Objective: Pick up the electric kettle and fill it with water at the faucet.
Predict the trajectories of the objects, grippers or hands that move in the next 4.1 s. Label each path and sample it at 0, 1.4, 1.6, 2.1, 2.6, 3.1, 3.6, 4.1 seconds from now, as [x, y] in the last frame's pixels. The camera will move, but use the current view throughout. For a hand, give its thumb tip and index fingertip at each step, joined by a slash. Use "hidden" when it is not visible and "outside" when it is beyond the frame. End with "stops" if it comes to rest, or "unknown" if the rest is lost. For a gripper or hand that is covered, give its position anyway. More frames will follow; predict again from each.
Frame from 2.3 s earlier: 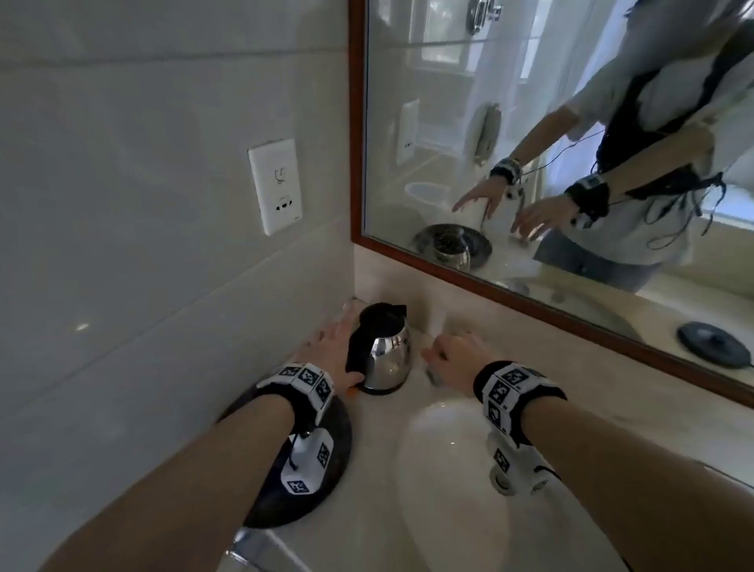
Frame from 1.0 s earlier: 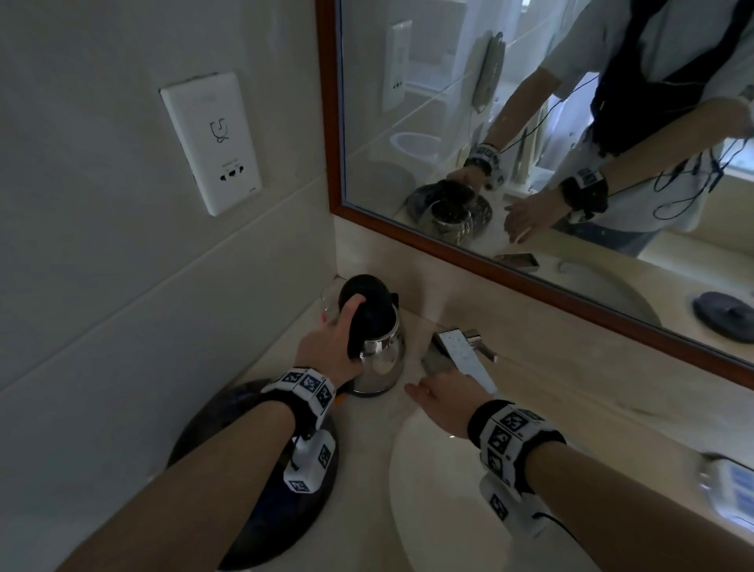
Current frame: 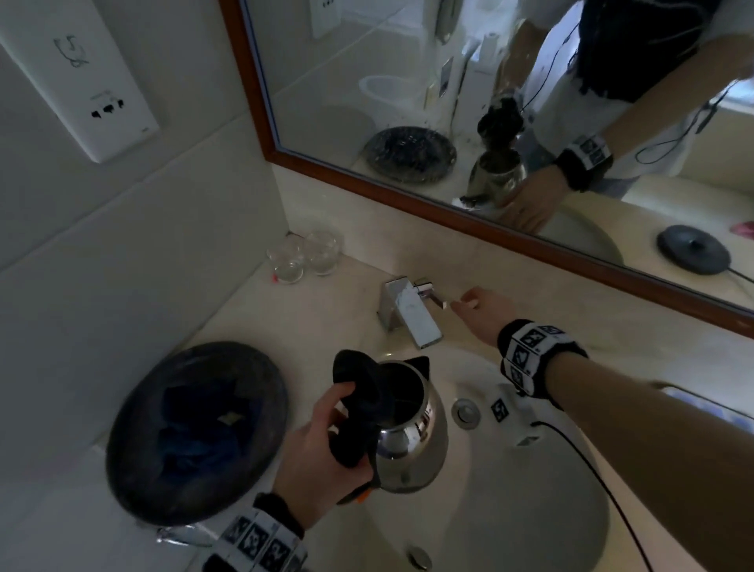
stainless steel electric kettle: [398, 427] [426, 374] stops
left hand: [374, 460]/[360, 390] [411, 396]/[408, 335] [410, 395]/[408, 333] stops
right hand: [452, 299]/[463, 301] [442, 297]/[446, 306] stops

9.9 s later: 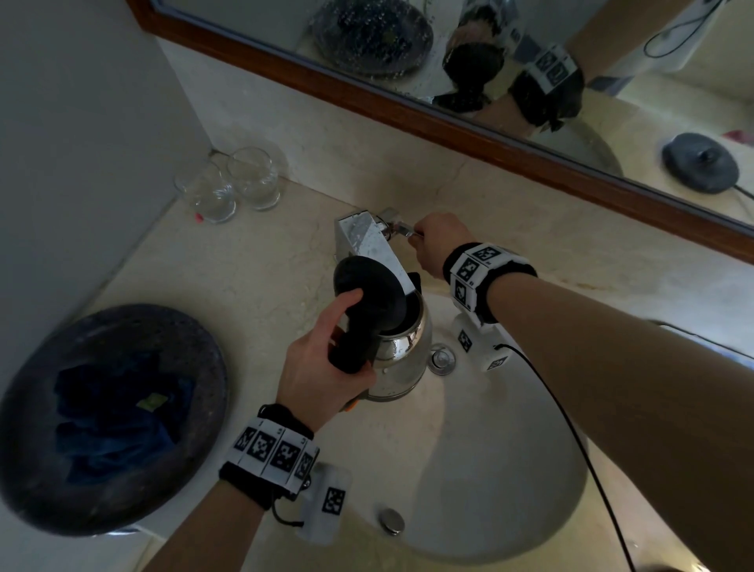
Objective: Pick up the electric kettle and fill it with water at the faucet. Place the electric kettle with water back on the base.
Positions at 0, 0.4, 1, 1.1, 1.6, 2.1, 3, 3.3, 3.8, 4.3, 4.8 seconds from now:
stainless steel electric kettle: [388, 341] [391, 342] [390, 341] [390, 341] [388, 340] [391, 341] [402, 370] [422, 382] [484, 394] [685, 436] outside
left hand: [370, 365]/[356, 291] [374, 368]/[360, 293] [374, 365]/[356, 292] [374, 366]/[357, 295] [373, 365]/[356, 292] [375, 365]/[360, 292] [375, 400]/[381, 327] [393, 415]/[410, 351] [451, 430]/[455, 371] [647, 459]/[684, 365] outside
right hand: [412, 236]/[418, 246] [413, 236]/[420, 245] [412, 237]/[420, 246] [413, 237]/[420, 246] [413, 237]/[420, 246] [408, 242]/[416, 248] [442, 331]/[427, 324] [472, 340]/[450, 334] [555, 356]/[522, 335] outside outside

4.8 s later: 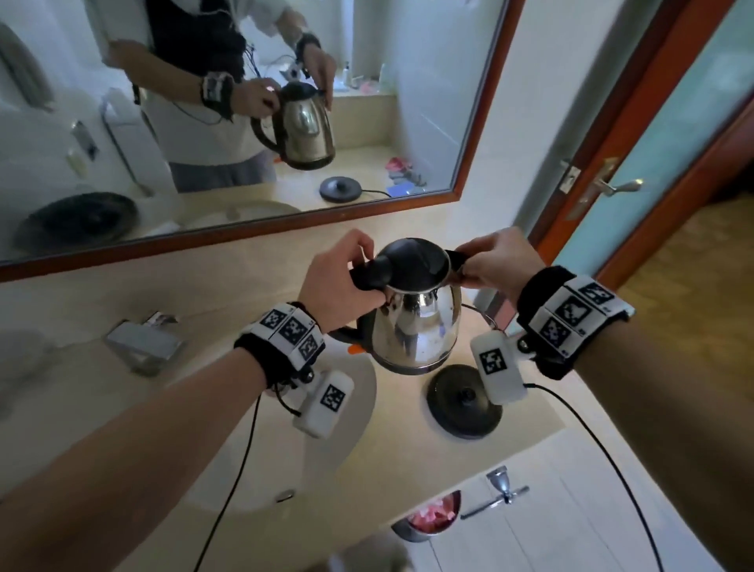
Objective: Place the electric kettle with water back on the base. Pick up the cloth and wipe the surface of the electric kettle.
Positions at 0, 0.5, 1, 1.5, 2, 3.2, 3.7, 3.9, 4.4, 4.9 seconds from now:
stainless steel electric kettle: [411, 307] [467, 351] [457, 377] [463, 391] [465, 390] hidden hidden hidden hidden [456, 395]
dark blue cloth: outside outside outside outside outside outside outside outside [70, 415] [410, 284]
left hand: [379, 296]/[369, 264] [471, 339]/[465, 315] [467, 361]/[463, 338] [474, 380]/[475, 353] [467, 390]/[473, 345] outside outside outside outside/[20, 455] [386, 305]/[399, 307]
right hand: [466, 275]/[448, 264] [542, 331]/[537, 309] [533, 356]/[523, 337] [537, 370]/[535, 351] [539, 357]/[523, 340] outside outside outside [66, 441]/[60, 391] [419, 313]/[426, 275]

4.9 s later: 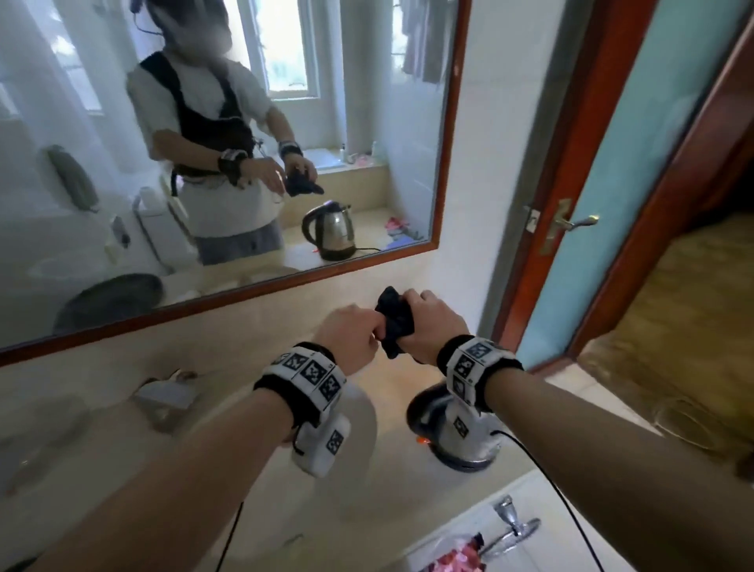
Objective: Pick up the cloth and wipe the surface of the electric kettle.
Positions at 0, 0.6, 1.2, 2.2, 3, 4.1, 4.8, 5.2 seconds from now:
stainless steel electric kettle: [457, 427] [457, 427] [466, 408] [476, 408] [474, 410] [456, 423] [444, 413] [445, 415]
dark blue cloth: [394, 318] [554, 400] [522, 429] [477, 435] [501, 460] [524, 396] stops
left hand: [369, 334]/[381, 336] [513, 382]/[527, 379] [514, 387]/[524, 372] [517, 378]/[525, 367] [516, 377]/[524, 369] [516, 384]/[523, 367] [470, 373]/[467, 371] [458, 372]/[456, 385]
right hand: [399, 340]/[404, 309] [551, 406]/[570, 391] [516, 432]/[530, 424] [443, 433]/[453, 436] [478, 475]/[497, 465] [527, 399]/[513, 391] [526, 384]/[517, 373] [529, 388]/[515, 382]

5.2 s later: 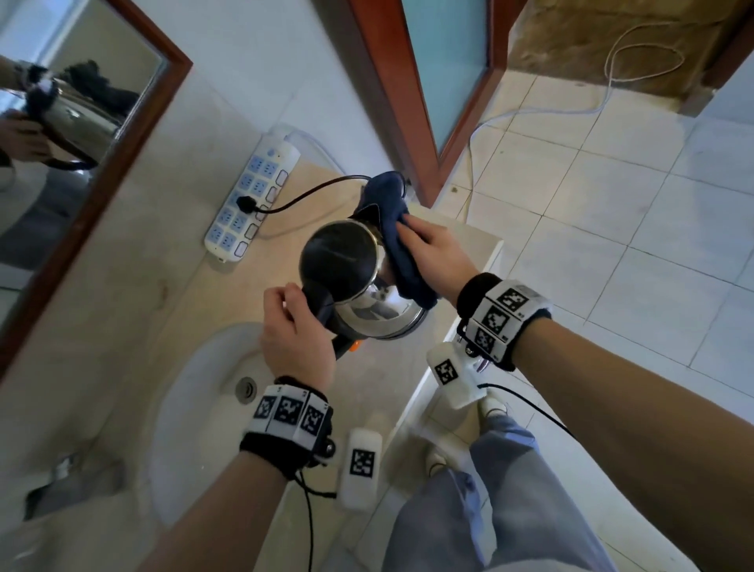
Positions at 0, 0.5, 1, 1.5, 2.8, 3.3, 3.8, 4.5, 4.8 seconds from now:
stainless steel electric kettle: [359, 281] [358, 280] [354, 283] [352, 283] [353, 284] [352, 286] [350, 284] [341, 288] [347, 286]
dark blue cloth: [392, 233] [419, 260] [376, 229] [359, 240] [354, 229] [403, 254] [405, 276] [413, 291] [410, 275]
left hand: [287, 285]/[301, 296] [284, 270]/[293, 283] [277, 258]/[277, 280] [301, 221]/[311, 242] [303, 209]/[305, 238] [276, 245]/[289, 258] [272, 286]/[278, 289] [301, 318]/[328, 320] [302, 308]/[324, 318]
right hand: [398, 222]/[382, 221] [406, 230]/[389, 252] [378, 213]/[365, 226] [353, 216]/[346, 239] [359, 233]/[348, 236] [406, 241]/[389, 240] [401, 272]/[397, 273] [411, 294]/[414, 288] [408, 272]/[401, 263]

